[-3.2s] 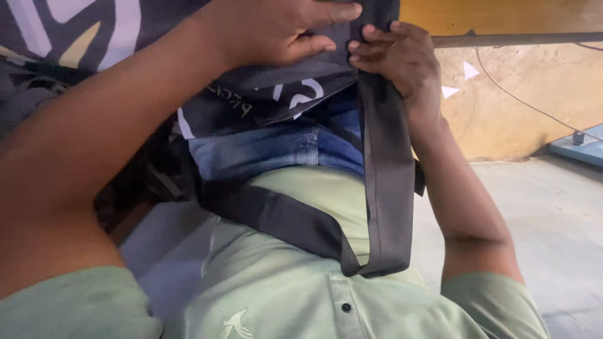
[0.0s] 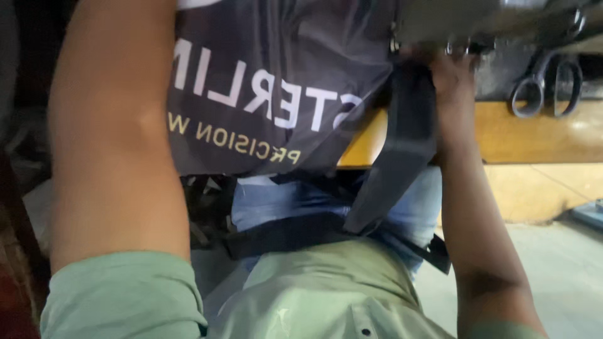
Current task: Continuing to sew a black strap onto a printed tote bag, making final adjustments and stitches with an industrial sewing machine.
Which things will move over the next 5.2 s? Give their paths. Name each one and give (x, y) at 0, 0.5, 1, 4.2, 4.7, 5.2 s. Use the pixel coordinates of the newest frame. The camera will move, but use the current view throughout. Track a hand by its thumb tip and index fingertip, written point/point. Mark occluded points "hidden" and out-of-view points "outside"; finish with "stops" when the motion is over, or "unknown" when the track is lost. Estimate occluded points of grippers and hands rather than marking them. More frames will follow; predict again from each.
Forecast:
printed dark and white tote bag: (273, 85) (281, 158) (294, 271) (255, 282) stops
long black strap: (396, 160) (373, 216) (381, 259) (328, 221) (305, 239) (385, 314)
right hand: (414, 76)/(408, 62) (360, 264)/(356, 251) (385, 280)/(367, 246) outside/(597, 110) outside outside

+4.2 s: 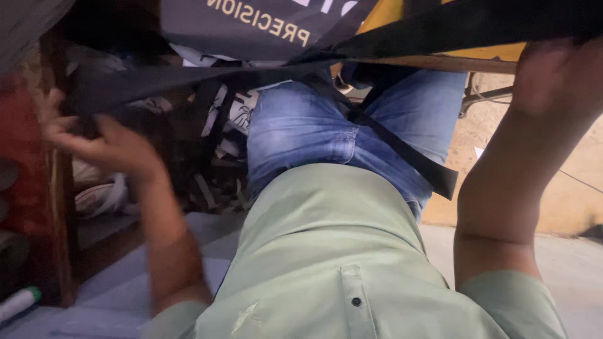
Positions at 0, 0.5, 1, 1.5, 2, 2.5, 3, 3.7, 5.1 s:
printed dark and white tote bag: (259, 26) (259, 26) (259, 26) (259, 26) (259, 26) (259, 26) (259, 26) (259, 26) (292, 51)
long black strap: (330, 55) (307, 95) (380, 204) (436, 166) (434, 155) (428, 152) (411, 157) (423, 164) (417, 177)
left hand: (103, 121)/(84, 123) (293, 189)/(304, 161) (183, 175)/(180, 166) (291, 75)/(303, 76) (411, 30)/(443, 45) (405, 47)/(442, 55) (406, 61)/(443, 72) (420, 112)/(411, 134) (337, 138)/(346, 119)
right hand: outside outside (495, 169)/(478, 162) (440, 253)/(413, 259) (434, 256)/(414, 264) (423, 254)/(396, 262) (390, 242)/(363, 247) (436, 116)/(427, 128) (414, 125)/(412, 121)

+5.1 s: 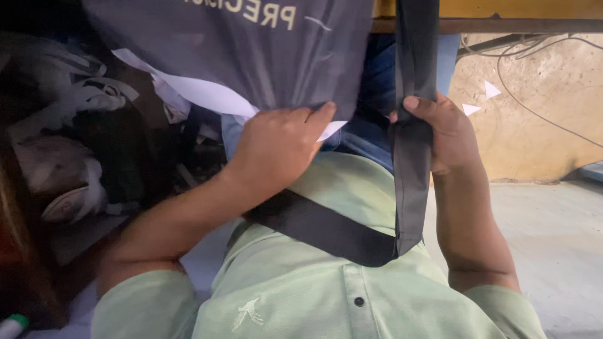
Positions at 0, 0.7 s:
printed dark and white tote bag: (250, 52) (276, 55)
long black strap: (412, 169) (391, 179)
left hand: (321, 136)/(329, 114) (356, 150)/(378, 119)
right hand: (406, 111)/(404, 105) (384, 110)/(389, 110)

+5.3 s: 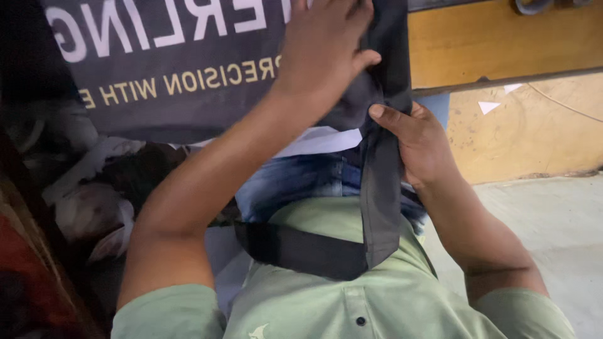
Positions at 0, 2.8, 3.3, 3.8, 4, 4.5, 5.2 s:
printed dark and white tote bag: (212, 61) (164, 96) (180, 212) stops
long black strap: (382, 179) (405, 233) (393, 236) (384, 231) (379, 229) (383, 232) (383, 237)
left hand: (381, 69)/(366, 32) (285, 30)/(289, 39) (369, 82)/(381, 93) (362, 168)/(412, 177) (360, 178)/(406, 180) (379, 180)/(404, 185) (358, 191)/(373, 210)
right hand: (374, 113)/(370, 107) outside (387, 318)/(373, 327) (376, 294)/(363, 298) (372, 287)/(358, 289) (379, 297)/(368, 304) (380, 302)/(367, 308)

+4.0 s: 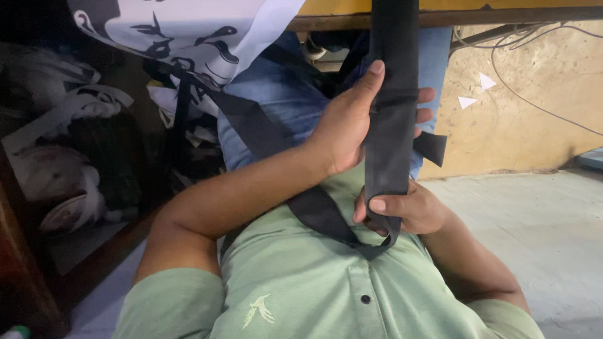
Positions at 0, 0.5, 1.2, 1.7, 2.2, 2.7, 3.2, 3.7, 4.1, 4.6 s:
printed dark and white tote bag: (188, 33) (188, 33) (188, 33) (188, 33) (188, 33) (188, 33) (188, 33) (188, 33) (190, 47) (200, 42)
long black strap: (390, 141) (396, 140) (398, 140) (400, 138) (390, 140) (387, 141) (386, 144) (375, 154) (378, 148) (382, 149)
left hand: (379, 68)/(421, 87) (398, 76)/(419, 91) (376, 86)/(390, 107) (375, 102)/(388, 95) (374, 108)/(386, 99) (389, 106)/(385, 110) (386, 117)/(391, 119) (385, 131)/(362, 140) (252, 73)/(234, 75) (260, 109)/(254, 110)
right hand: (376, 210)/(360, 219) (387, 212)/(373, 225) (389, 215)/(372, 228) (387, 216)/(370, 228) (370, 213)/(361, 224) (365, 215)/(356, 224) (376, 211)/(364, 216) (372, 105)/(368, 101) (378, 105)/(376, 101) (376, 104)/(381, 104)

